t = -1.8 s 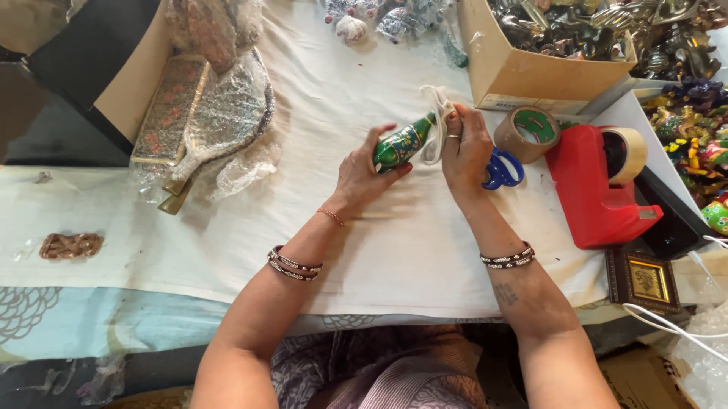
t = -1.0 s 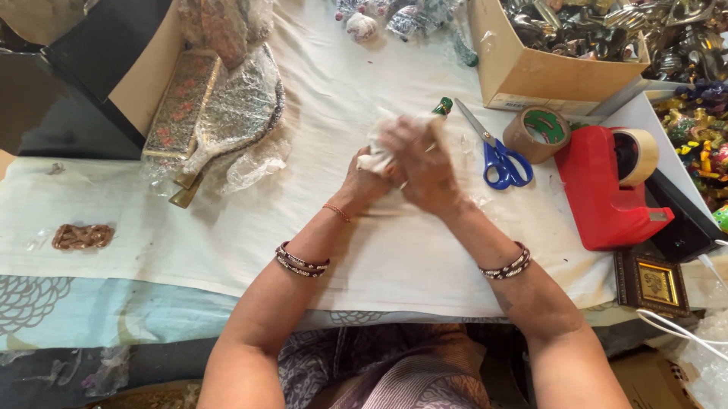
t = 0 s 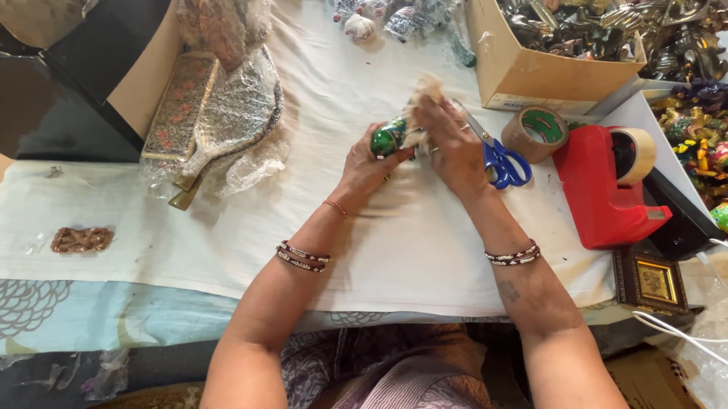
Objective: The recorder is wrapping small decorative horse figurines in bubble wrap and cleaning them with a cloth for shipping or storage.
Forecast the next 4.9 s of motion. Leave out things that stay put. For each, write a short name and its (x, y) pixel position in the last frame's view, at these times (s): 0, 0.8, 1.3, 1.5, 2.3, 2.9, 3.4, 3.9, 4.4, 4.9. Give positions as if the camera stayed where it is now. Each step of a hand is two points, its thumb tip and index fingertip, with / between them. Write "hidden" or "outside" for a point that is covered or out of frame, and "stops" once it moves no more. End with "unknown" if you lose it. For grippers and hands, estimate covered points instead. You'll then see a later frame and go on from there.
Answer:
green painted horse figurine: (390, 137) (391, 128) (391, 130) (406, 138) (398, 145) (398, 134) (390, 121) (393, 131) (399, 137) (376, 123)
white cleaning cloth: (425, 111) (434, 138) (432, 137) (400, 139) (399, 137) (396, 139) (391, 141) (421, 155) (427, 148) (409, 171)
left hand: (411, 152)/(390, 124) (382, 125)/(386, 120) (401, 141)/(383, 116) (406, 162)/(397, 133) (400, 164)/(390, 143) (399, 158)/(390, 131) (398, 156)/(382, 125) (405, 154)/(387, 123) (413, 155)/(392, 123) (383, 130)/(367, 121)
right hand: (436, 137)/(415, 110) (444, 134)/(449, 121) (445, 134)/(443, 115) (405, 152)/(398, 139) (401, 145)/(399, 133) (405, 153)/(397, 139) (406, 170)/(386, 152) (422, 145)/(419, 127) (424, 132)/(432, 121) (416, 159)/(412, 147)

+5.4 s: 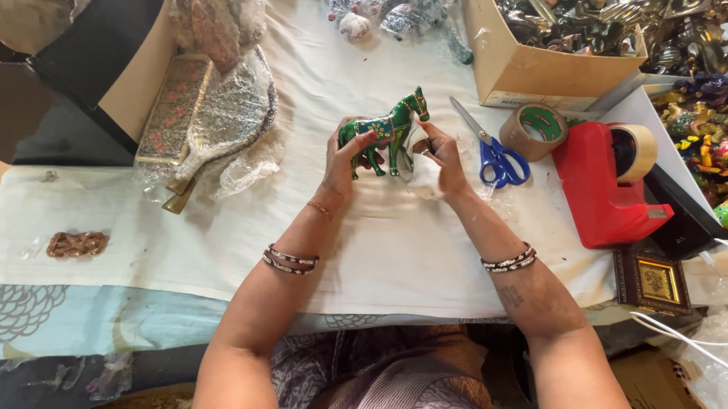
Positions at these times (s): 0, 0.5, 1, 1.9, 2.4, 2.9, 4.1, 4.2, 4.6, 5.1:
green painted horse figurine: (382, 130) (364, 123) (368, 154) (362, 137) (379, 130) (382, 134) (380, 141) (384, 142) (379, 139) (406, 162)
white cleaning cloth: (409, 155) (405, 168) (414, 182) (414, 141) (411, 138) (414, 147) (402, 128) (405, 124) (415, 134) (413, 127)
left hand: (371, 130)/(372, 120) (358, 122)/(353, 116) (360, 118)/(382, 120) (343, 121)/(341, 102) (380, 135)/(362, 118) (382, 137)/(371, 127) (380, 143)/(372, 123) (377, 141)/(363, 119) (369, 135)/(372, 123) (390, 171)/(407, 138)
right hand: (416, 144)/(408, 122) (397, 151)/(389, 138) (404, 162)/(396, 158) (431, 148)/(428, 115) (408, 146)/(411, 123) (414, 136)/(416, 119) (414, 141)/(405, 133) (417, 137)/(406, 133) (413, 135)/(412, 125) (423, 134)/(414, 121)

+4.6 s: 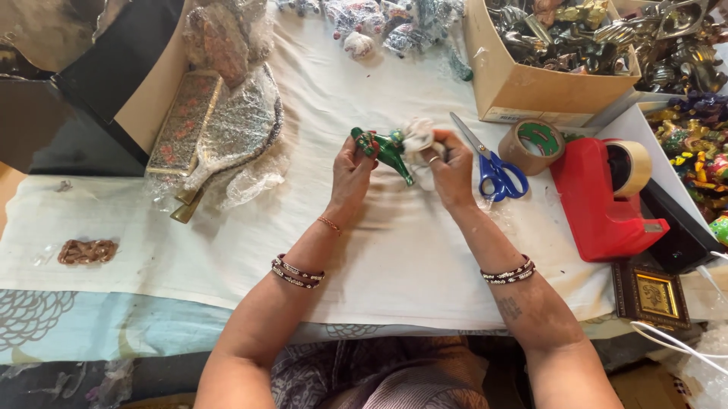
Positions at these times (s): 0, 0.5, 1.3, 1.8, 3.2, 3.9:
green painted horse figurine: (384, 150) (411, 172) (363, 123) (400, 159) (404, 147) (400, 147)
white cleaning cloth: (420, 145) (418, 138) (422, 159) (435, 124) (441, 121) (434, 139)
left hand: (375, 146)/(377, 135) (395, 181)/(412, 150) (357, 130)/(351, 120) (409, 168)/(404, 148) (397, 155)/(394, 135) (390, 152)/(387, 141)
right hand: (418, 147)/(417, 137) (428, 145)/(419, 133) (420, 188)/(415, 159) (442, 142)/(446, 120) (439, 136)/(442, 130) (431, 143)/(430, 143)

